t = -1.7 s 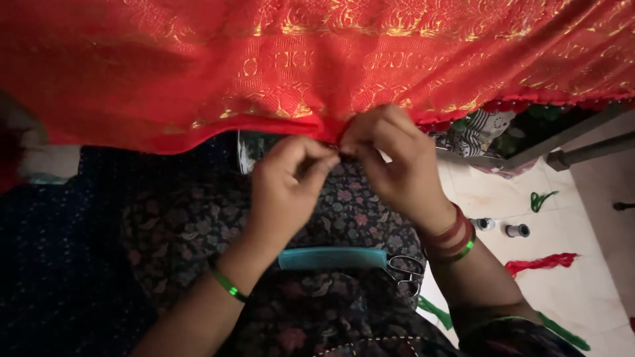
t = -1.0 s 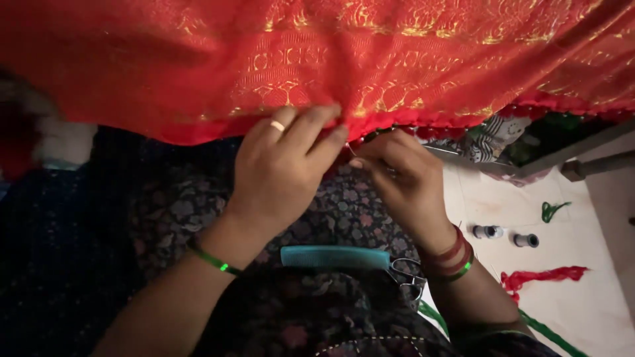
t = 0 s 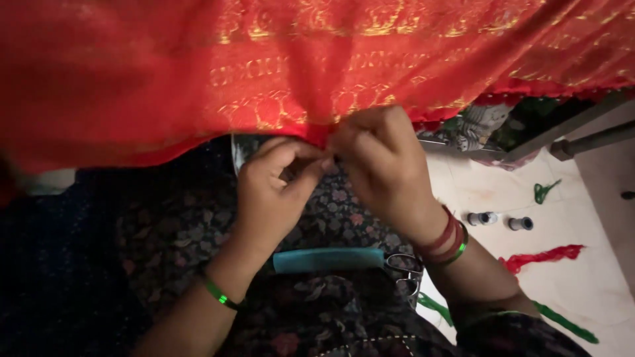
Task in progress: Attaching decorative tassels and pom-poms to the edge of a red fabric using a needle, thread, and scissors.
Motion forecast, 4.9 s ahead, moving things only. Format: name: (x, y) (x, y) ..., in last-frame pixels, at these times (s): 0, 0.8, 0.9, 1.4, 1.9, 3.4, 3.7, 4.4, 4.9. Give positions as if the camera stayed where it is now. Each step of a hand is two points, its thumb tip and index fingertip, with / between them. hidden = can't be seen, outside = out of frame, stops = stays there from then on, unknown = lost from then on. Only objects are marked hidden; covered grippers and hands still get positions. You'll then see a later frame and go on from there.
red fabric with gold pattern: (313, 67) (307, 63) (314, 65) (314, 64) (321, 76) (296, 59) (298, 54) (329, 43) (334, 46)
black-handled metal scissors: (393, 269) (393, 269) (393, 269) (393, 269) (393, 269) (401, 204) (385, 201) (420, 191) (439, 193)
short bundle of red thread: (307, 172) (293, 164) (298, 167) (322, 182) (320, 151) hidden hidden (315, 146) (313, 154)
thin gold thread: hidden hidden hidden (341, 158) (331, 156) (302, 130) (307, 130) hidden hidden
left hand: (323, 161)/(323, 155) (318, 162)/(310, 160) (325, 164)/(317, 160) (328, 164)/(317, 163) (320, 165)/(315, 165) (294, 132)/(291, 135) (298, 137)/(296, 139) (326, 116)/(327, 123) (327, 117)/(324, 108)
right hand: (343, 150)/(339, 139) (341, 161)/(334, 150) (345, 162)/(344, 151) (358, 163)/(362, 158) (345, 177)/(347, 170) (424, 264)/(428, 253) (413, 251)/(420, 244) (440, 237)/(447, 228) (460, 242)/(468, 214)

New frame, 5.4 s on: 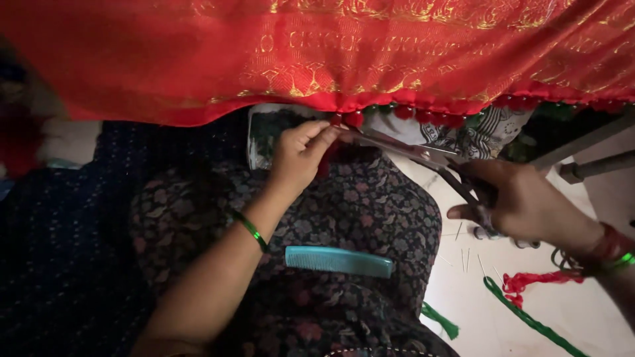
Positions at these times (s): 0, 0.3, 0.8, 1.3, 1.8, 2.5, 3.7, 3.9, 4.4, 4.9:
red fabric with gold pattern: (332, 52) (332, 54) (326, 53) (326, 53) (326, 53) (326, 53) (316, 70) (312, 67) (311, 83) (320, 86)
black-handled metal scissors: (429, 157) (407, 148) (398, 209) (367, 265) (367, 265) (367, 265) (367, 265) (367, 265) (366, 272) (403, 276)
short bundle of red thread: (325, 161) (327, 156) (294, 199) (281, 224) (323, 146) (430, 173) (319, 181) (300, 183) (307, 193) (310, 180)
left hand: (334, 129)/(341, 130) (335, 134)/(343, 137) (292, 201)/(300, 209) (269, 237)/(279, 239) (318, 168)/(314, 163) (323, 161)/(318, 150) (321, 151)/(326, 150) (313, 141)/(325, 142) (338, 130)/(342, 125) (334, 125)/(334, 133)
right hand: (450, 214)/(462, 179) (429, 204)/(452, 169) (437, 238)/(424, 220) (310, 205)/(295, 197) (386, 147)/(386, 140) (462, 145)/(466, 141) (332, 158)/(331, 152) (345, 187)/(341, 179) (393, 315)/(393, 284) (435, 302)/(417, 278)

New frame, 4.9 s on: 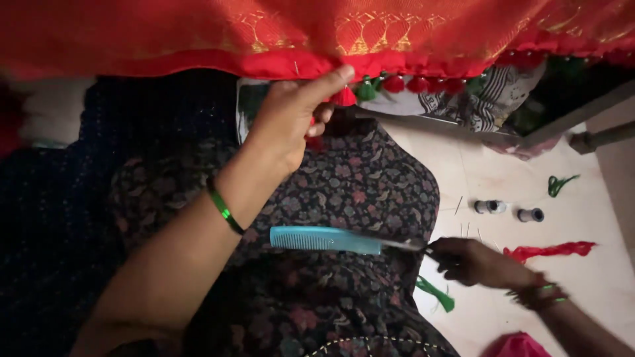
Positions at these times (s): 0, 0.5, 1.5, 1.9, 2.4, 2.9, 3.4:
red fabric with gold pattern: (322, 35) (320, 37) (303, 3) outside outside outside outside
black-handled metal scissors: (411, 245) (458, 139) (382, 234) stops
short bundle of red thread: (315, 139) (301, 150) (295, 139) (315, 112) (331, 120) (334, 124) (337, 117)
sewing needle: (296, 67) (301, 71) (303, 76) (328, 57) (357, 37) hidden hidden
left hand: (340, 73)/(340, 85) (351, 98)/(344, 92) (290, 77)/(301, 106) (305, 79)/(318, 97) (313, 84)/(328, 94) (318, 104)/(333, 112) (317, 109)/(328, 124)
right hand: (444, 271)/(426, 247) (511, 194)/(512, 163) (381, 193)/(370, 178) (328, 99)/(332, 64) (363, 80)/(368, 67) (374, 75)/(379, 76) (374, 91)/(373, 96)

